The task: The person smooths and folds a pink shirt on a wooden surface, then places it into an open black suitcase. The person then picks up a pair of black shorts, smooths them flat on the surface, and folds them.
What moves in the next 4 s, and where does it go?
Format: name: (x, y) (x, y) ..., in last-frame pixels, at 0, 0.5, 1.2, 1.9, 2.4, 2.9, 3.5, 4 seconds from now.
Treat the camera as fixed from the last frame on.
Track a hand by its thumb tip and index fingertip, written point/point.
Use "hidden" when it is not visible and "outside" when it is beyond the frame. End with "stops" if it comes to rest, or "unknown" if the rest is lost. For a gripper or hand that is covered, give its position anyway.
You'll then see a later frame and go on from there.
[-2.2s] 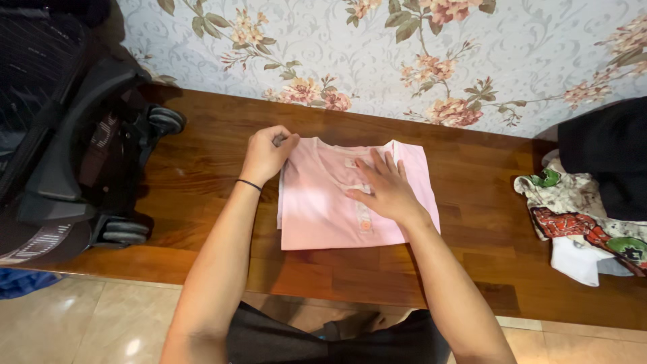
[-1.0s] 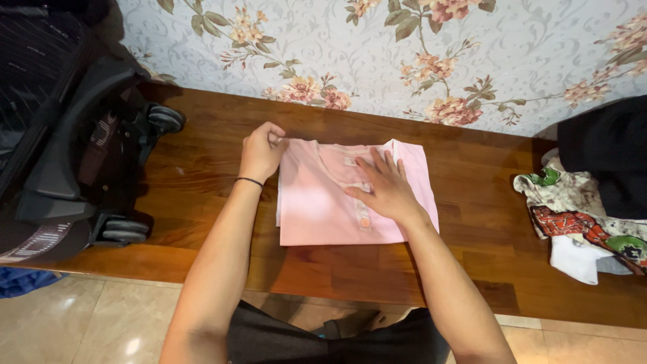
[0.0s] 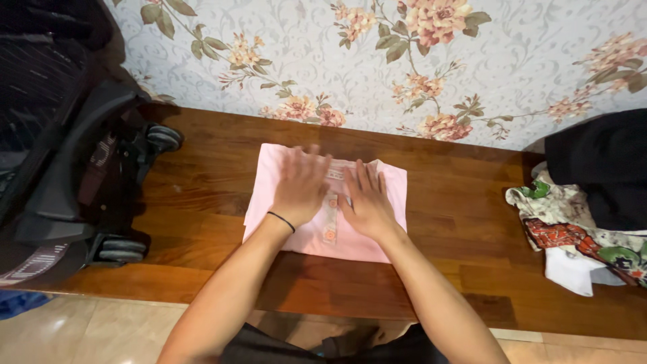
pink shirt: (329, 205) (327, 206) (327, 205) (325, 204) (326, 196) (326, 196) (326, 196) (332, 191)
left hand: (322, 184)/(317, 153) (328, 193)/(328, 172) (326, 191)/(328, 176) (316, 179)/(311, 154) (336, 196)/(326, 173) unknown
right hand: (339, 198)/(347, 168) (338, 198)/(346, 167) (338, 201)/(340, 171) (353, 184)/(369, 155) (351, 187)/(368, 158) (351, 185)/(365, 160) (341, 195)/(353, 164) (344, 189)/(357, 160)

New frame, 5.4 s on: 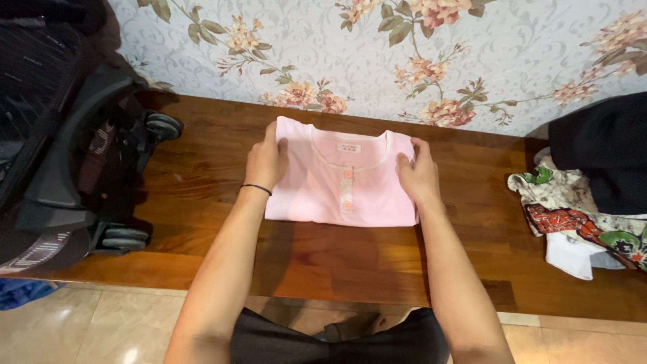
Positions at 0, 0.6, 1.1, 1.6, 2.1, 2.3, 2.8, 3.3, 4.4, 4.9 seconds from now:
pink shirt: (344, 176) (351, 183) (353, 195) (351, 197) (330, 197) (339, 187) (345, 186) (348, 178) (323, 187) (302, 206)
left hand: (286, 141)/(277, 122) (293, 141)/(293, 133) (286, 141)/(285, 146) (280, 138)/(270, 146) (285, 142)/(275, 134) (286, 149)/(271, 141) (300, 152)/(286, 119) (307, 147)/(291, 113) (259, 166)/(244, 166) (277, 194)/(269, 175)
right hand: (401, 157)/(414, 142) (348, 177)/(362, 149) (343, 191)/(350, 182) (379, 166)/(403, 145) (382, 187)/(386, 185) (387, 173)/(385, 172) (390, 162)/(387, 160) (394, 163)/(391, 149) (369, 168)/(370, 163) (312, 207)/(312, 201)

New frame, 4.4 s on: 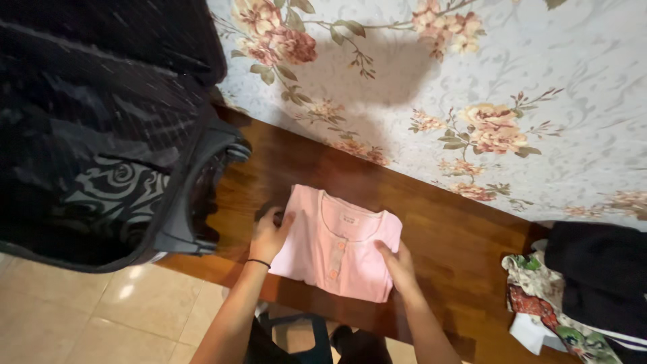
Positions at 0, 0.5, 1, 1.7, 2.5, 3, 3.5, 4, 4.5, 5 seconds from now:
pink shirt: (338, 246) (317, 261) (242, 224) (207, 215) (199, 218) (178, 203) (140, 173) (171, 142) (172, 151) (157, 153)
left hand: (294, 218)/(281, 210) (305, 257)/(302, 238) (201, 224)/(205, 200) (173, 205)/(183, 189) (160, 206)/(170, 189) (130, 189)/(144, 178) (93, 149)/(98, 138) (122, 130)/(127, 132) (117, 132)/(120, 133) (113, 138)/(118, 137)
right hand: (378, 242)/(380, 235) (324, 260)/(325, 252) (260, 226)/(258, 215) (219, 213)/(226, 203) (222, 211)/(234, 200) (211, 197)/(219, 185) (172, 168)/(176, 145) (206, 148)/(234, 144) (201, 170)/(230, 145) (181, 156)/(211, 123)

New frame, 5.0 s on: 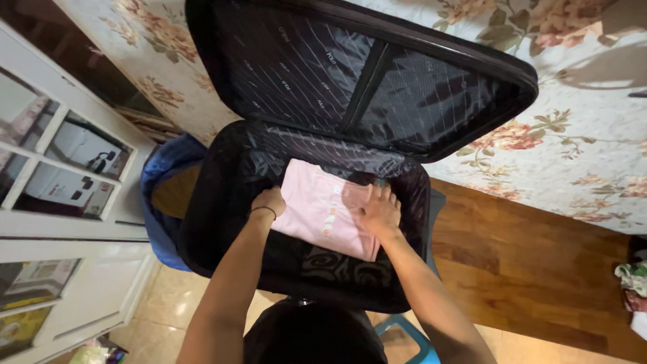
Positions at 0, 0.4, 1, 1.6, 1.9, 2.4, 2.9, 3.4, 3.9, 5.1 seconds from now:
pink shirt: (328, 209) (339, 202) (349, 200) (342, 214) (336, 205) (364, 200) (347, 263) stops
left hand: (280, 199)/(278, 196) (297, 188)/(298, 191) (343, 201)/(340, 173) (327, 183)/(334, 173) (311, 181)/(317, 174) (342, 205)/(338, 184) (320, 263)/(327, 229) (321, 266)/(314, 260) (329, 261)/(341, 236) (335, 232)/(335, 231)
right hand: (359, 212)/(381, 181) (313, 241)/(319, 193) (362, 188)/(359, 172) (405, 168)/(375, 172) (377, 195)/(359, 192) (382, 193)/(387, 185) (381, 262)/(388, 225) (386, 259)/(391, 229) (379, 272)/(371, 227) (372, 246)/(375, 234)

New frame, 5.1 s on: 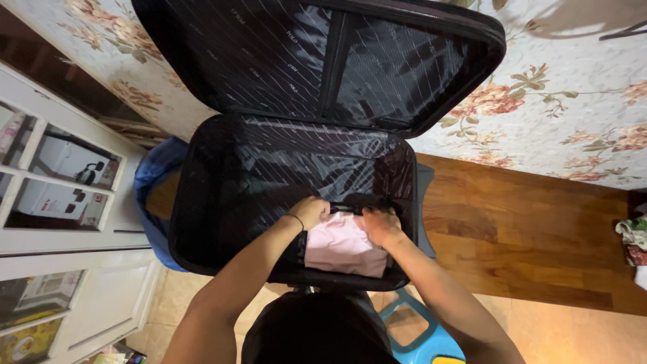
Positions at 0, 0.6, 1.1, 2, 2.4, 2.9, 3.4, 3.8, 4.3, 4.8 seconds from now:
pink shirt: (346, 244) (346, 244) (347, 238) (348, 235) (348, 236) (341, 228) (336, 227) (335, 229) (334, 231) (349, 247)
left hand: (325, 217)/(326, 216) (331, 263)/(347, 218) (331, 247)/(348, 220) (333, 242)/(348, 217) (341, 236)/(347, 222) (371, 256)/(374, 252) (368, 255)/(364, 251) (370, 257)/(368, 255) (380, 253)/(379, 250) (427, 231)/(419, 211)
right hand: (364, 225)/(366, 214) (366, 248)/(357, 217) (370, 244)/(359, 214) (364, 246)/(368, 222) (361, 258)/(361, 246) (386, 260)/(397, 226) (401, 264)/(411, 228) (402, 265)/(410, 231) (396, 262)/(401, 230) (432, 255)/(434, 227)

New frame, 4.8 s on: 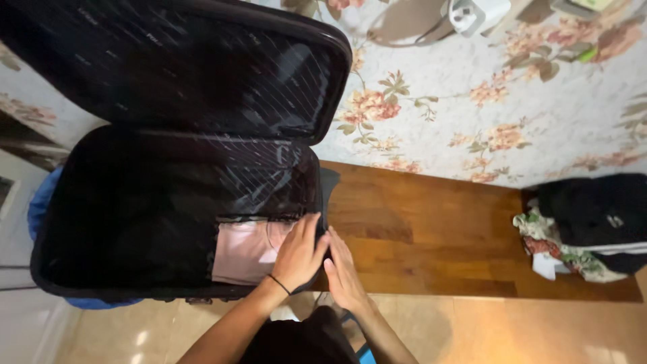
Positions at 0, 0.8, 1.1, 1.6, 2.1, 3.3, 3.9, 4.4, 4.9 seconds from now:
black shorts with white stripes: (596, 220) (596, 220) (596, 220) (596, 220) (596, 220) outside outside outside outside
left hand: (321, 238)/(315, 219) (396, 278)/(384, 252) (395, 284)/(390, 256) (405, 280)/(402, 258) (444, 275)/(447, 257) (584, 227)/(582, 211) (570, 228)/(574, 214) (541, 240)/(543, 228) (518, 242)/(516, 235)
right hand: (327, 260)/(329, 233) (395, 277)/(405, 247) (397, 279)/(409, 250) (404, 284)/(412, 260) (452, 283)/(452, 262) (639, 219)/(645, 210) (617, 216)/(636, 205) (564, 237)/(574, 216) (520, 245)/(529, 219)

